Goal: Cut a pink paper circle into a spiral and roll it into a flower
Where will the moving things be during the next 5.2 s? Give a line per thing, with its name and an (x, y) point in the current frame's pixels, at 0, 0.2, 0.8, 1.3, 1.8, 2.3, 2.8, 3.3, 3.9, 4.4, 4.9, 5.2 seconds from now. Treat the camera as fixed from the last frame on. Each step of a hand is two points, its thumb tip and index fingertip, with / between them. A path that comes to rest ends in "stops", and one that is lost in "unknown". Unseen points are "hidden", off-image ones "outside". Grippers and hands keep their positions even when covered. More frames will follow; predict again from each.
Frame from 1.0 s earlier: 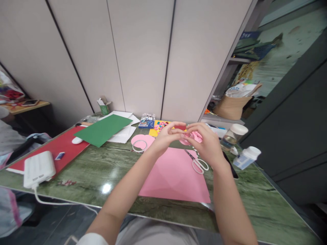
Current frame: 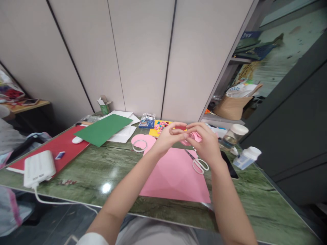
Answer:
right hand: (186, 135)/(186, 135) (185, 136)/(187, 135) (186, 136)/(182, 133) (188, 135)/(188, 135) (187, 140)/(185, 136) (187, 141)/(179, 136) (188, 133)/(185, 131) (186, 140)/(180, 137) (186, 135)/(188, 134) (188, 137)/(184, 135) (187, 136)/(186, 134) (187, 139)/(183, 135)

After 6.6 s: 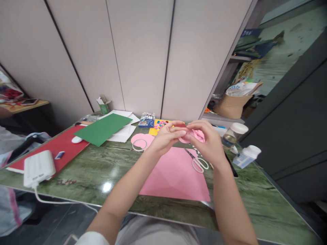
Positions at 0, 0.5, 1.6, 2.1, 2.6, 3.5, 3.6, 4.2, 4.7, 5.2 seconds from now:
left hand: (185, 133)/(182, 124) (186, 132)/(180, 124) (184, 132)/(181, 123) (186, 140)/(185, 130) (188, 135)/(186, 127) (185, 138)/(183, 120) (185, 137)/(183, 121) (186, 133)/(182, 122) (186, 137)/(184, 122) (188, 136)/(184, 124)
right hand: (187, 135)/(187, 130) (188, 132)/(187, 132) (186, 135)/(183, 130) (187, 141)/(179, 136) (189, 135)/(188, 132) (187, 139)/(180, 135) (187, 139)/(180, 135) (188, 135)/(184, 130) (188, 137)/(181, 133) (188, 135)/(187, 132)

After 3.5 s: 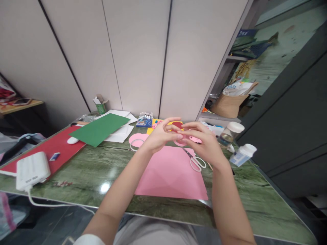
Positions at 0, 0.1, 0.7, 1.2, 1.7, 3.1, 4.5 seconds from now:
right hand: (184, 139)/(178, 134) (184, 138)/(178, 134) (185, 134)/(181, 130) (185, 137)/(179, 132) (185, 135)/(184, 132) (186, 139)/(180, 136) (186, 134)/(182, 131)

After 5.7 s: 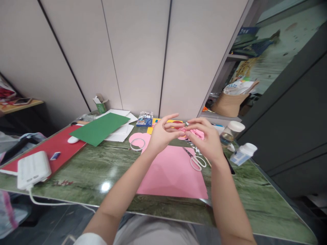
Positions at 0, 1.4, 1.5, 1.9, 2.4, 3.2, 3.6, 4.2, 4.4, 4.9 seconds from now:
pink rolled paper spiral: (184, 132) (182, 139) (182, 141) (185, 134) (184, 141) (184, 138) (183, 142) (185, 139) (183, 143) (186, 137)
left hand: (186, 133)/(178, 116) (182, 138)/(183, 125) (183, 140)/(184, 126) (184, 132)/(182, 123) (185, 141)/(185, 128) (185, 138)/(183, 126) (185, 143)/(185, 129) (185, 138)/(185, 127) (185, 144)/(186, 130) (188, 137)/(186, 127)
right hand: (186, 132)/(185, 131) (184, 139)/(179, 136) (184, 141)/(178, 139) (186, 134)/(183, 130) (185, 143)/(180, 139) (185, 139)/(183, 136) (184, 143)/(180, 142) (185, 141)/(183, 136) (186, 144)/(181, 141) (186, 138)/(186, 136)

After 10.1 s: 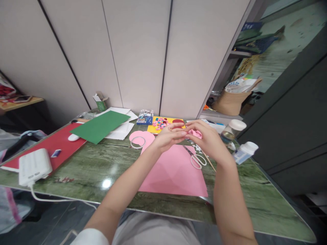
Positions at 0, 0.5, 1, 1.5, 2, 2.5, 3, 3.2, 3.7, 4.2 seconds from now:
pink rolled paper spiral: (186, 134) (185, 134) (186, 130) (187, 130) (187, 128) (187, 131) (186, 127) (187, 127) (187, 129) (190, 130)
left hand: (186, 134)/(183, 125) (184, 133)/(183, 124) (186, 132)/(181, 121) (187, 132)/(181, 120) (188, 132)/(181, 119) (189, 133)/(184, 117) (188, 130)/(182, 120) (188, 130)/(182, 121) (188, 131)/(183, 121) (190, 133)/(185, 121)
right hand: (187, 135)/(185, 133) (189, 134)/(184, 131) (189, 132)/(186, 130) (190, 131)/(188, 130) (190, 131)/(189, 130) (190, 133)/(188, 130) (190, 130)/(188, 128) (189, 129)/(188, 128) (189, 131)/(188, 130) (192, 131)/(192, 130)

